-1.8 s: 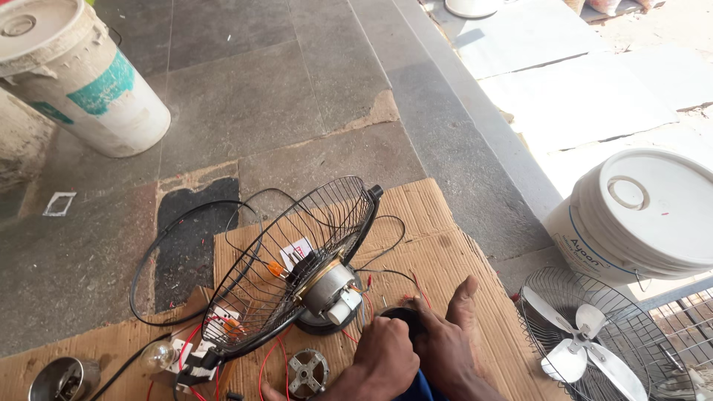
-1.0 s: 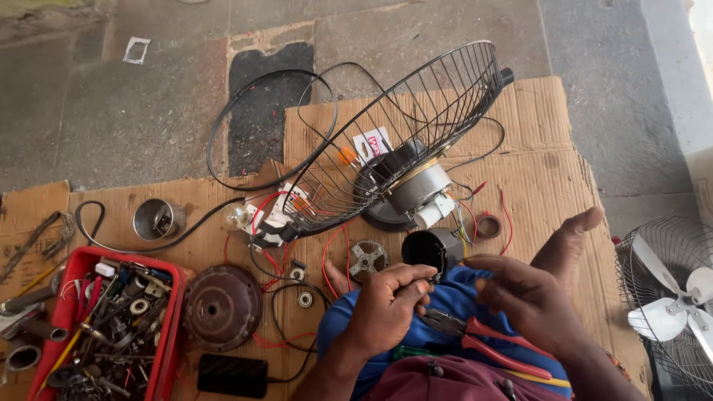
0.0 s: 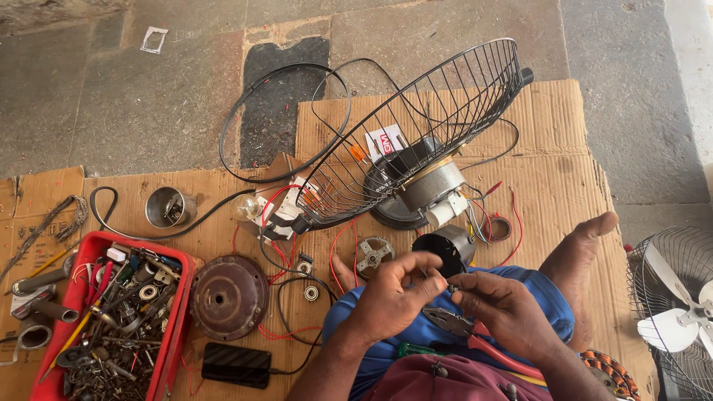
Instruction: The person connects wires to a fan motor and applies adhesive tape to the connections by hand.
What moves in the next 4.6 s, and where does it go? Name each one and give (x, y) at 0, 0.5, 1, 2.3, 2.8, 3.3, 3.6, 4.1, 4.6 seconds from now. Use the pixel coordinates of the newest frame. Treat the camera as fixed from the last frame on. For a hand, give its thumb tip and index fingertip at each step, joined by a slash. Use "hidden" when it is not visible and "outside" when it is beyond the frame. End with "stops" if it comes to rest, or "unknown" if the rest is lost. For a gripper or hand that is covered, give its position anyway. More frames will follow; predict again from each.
thin black wire: (448, 284) (440, 278) (436, 277) (443, 274) (464, 277) (455, 277) (455, 275) (431, 265) (451, 258)
left hand: (442, 283)/(443, 267) (427, 263)/(434, 268) (419, 264)/(424, 261) (444, 278)/(449, 270) (460, 286)/(466, 289) (453, 280)/(456, 285) (452, 287)/(455, 296) (434, 281)/(439, 285) (440, 261)/(445, 256)
right hand: (457, 298)/(446, 288) (454, 292)/(448, 286) (454, 285)/(444, 288) (468, 292)/(467, 254) (476, 267)/(481, 293) (471, 279)/(458, 272) (465, 274)/(460, 290) (511, 247)/(502, 244) (498, 252)/(494, 254)

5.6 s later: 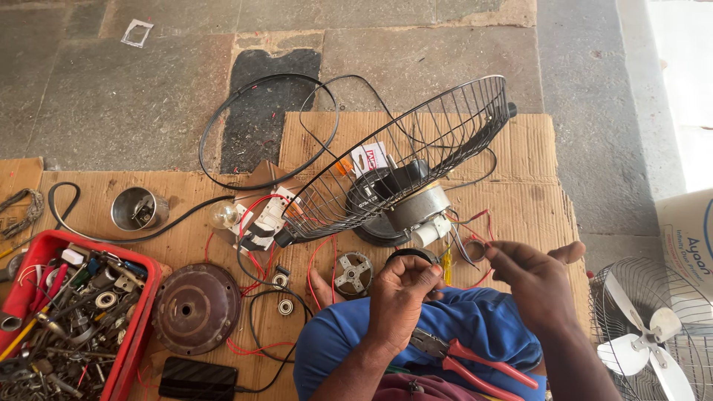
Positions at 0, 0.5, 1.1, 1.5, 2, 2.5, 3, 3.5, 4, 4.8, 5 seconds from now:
thin black wire: (439, 265) (450, 268) (464, 263) (465, 257) hidden hidden hidden hidden hidden hidden hidden
red motor lead wire: (472, 232) (467, 245) (461, 244) (460, 240) (462, 240) (461, 241) (459, 248) stops
left hand: (436, 270)/(433, 268) (449, 275)/(447, 275) (460, 268)/(464, 261) (464, 258)/(462, 247) (474, 270)/(477, 259) (468, 271)/(466, 268) (459, 268)/(463, 268) stops
right hand: (493, 253)/(489, 250) (481, 274)/(486, 266) (476, 282)/(479, 271) (475, 282)/(478, 272) (477, 276)/(478, 270) (477, 268)/(492, 261) (469, 272)/(470, 266) (473, 284)/(476, 269) (473, 272)/(466, 278) (471, 271)/(461, 267) (480, 276)/(468, 273)

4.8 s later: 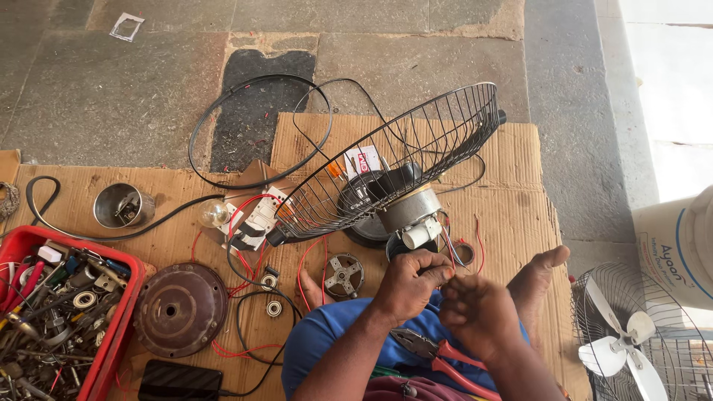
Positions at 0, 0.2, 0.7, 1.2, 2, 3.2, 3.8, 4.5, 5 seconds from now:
right hand: (458, 273)/(447, 269) (466, 277)/(454, 275) (461, 284)/(465, 276) (466, 287)/(470, 274) (469, 285)/(470, 271) (467, 281)/(461, 283) (457, 290)/(462, 277) (456, 298)/(467, 283) (462, 278)/(452, 283)

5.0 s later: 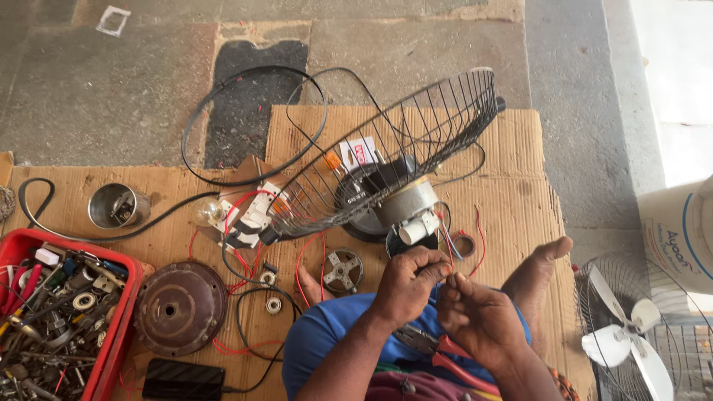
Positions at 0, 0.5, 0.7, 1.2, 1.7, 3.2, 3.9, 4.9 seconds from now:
right hand: (463, 276)/(452, 281) (453, 292)/(461, 276) (463, 280)/(458, 283) (460, 293)/(470, 283) (461, 277)/(451, 282) (457, 290)/(464, 277) (453, 291)/(461, 277) (454, 299)/(453, 283)

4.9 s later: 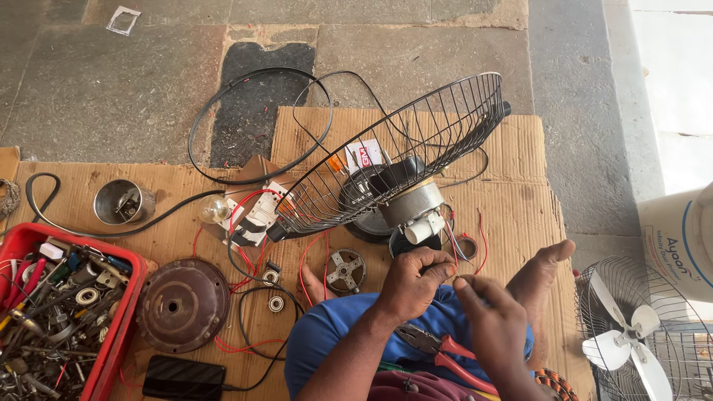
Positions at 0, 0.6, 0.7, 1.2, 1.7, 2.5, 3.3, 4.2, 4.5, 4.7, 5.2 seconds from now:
red motor lead wire: (452, 247) (451, 247) (451, 247) (451, 248) (454, 250) (447, 251) (443, 251) (432, 252) (421, 253) (424, 253) (436, 257)
left hand: (451, 266)/(453, 265) (450, 266)/(453, 266) (450, 266)/(452, 264) (450, 266)/(452, 265) (452, 268)/(455, 266) (440, 287)/(440, 272) (433, 295)/(436, 281) (406, 300)/(408, 289) (398, 302)/(400, 293) (403, 305)/(406, 294) (423, 288)/(423, 287)
right hand: (457, 299)/(456, 283) (456, 288)/(464, 275) (459, 287)/(464, 279) (456, 295)/(468, 281) (469, 278)/(462, 276) (476, 258)/(465, 284) (452, 275)/(447, 279) (449, 270)/(435, 285) (430, 274)/(426, 286) (429, 280)/(423, 288) (445, 285)/(431, 303)

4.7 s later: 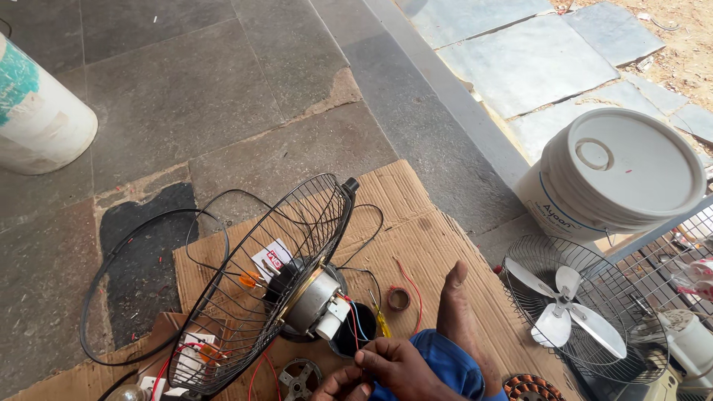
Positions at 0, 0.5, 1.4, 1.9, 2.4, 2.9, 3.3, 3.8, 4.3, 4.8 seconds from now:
red adhesive tape roll: (398, 299) (398, 299) (394, 290) (397, 332) (348, 348) (347, 355) (347, 358) (349, 362) (318, 347) (333, 339)
red motor lead wire: (354, 326) (357, 330) (350, 326) (341, 321) (344, 319) (343, 323) (340, 325) (340, 324) (345, 323) (351, 321)
left hand: (362, 385)/(362, 371) (355, 370)/(357, 367) (346, 356)/(346, 353) (331, 355)/(333, 352) (331, 357)/(323, 344) (331, 359)/(328, 343) (330, 357)/(332, 352) (330, 354)/(333, 355) (335, 363)/(337, 356) (341, 354)/(347, 354)
right hand: (361, 355)/(360, 365) (375, 354)/(372, 378) (389, 299)/(398, 295) (412, 333)/(401, 338) (359, 352)/(352, 354) (358, 361)/(350, 359) (357, 362)/(347, 358) (367, 370)/(356, 363) (333, 327)/(317, 327) (359, 338)/(361, 332)

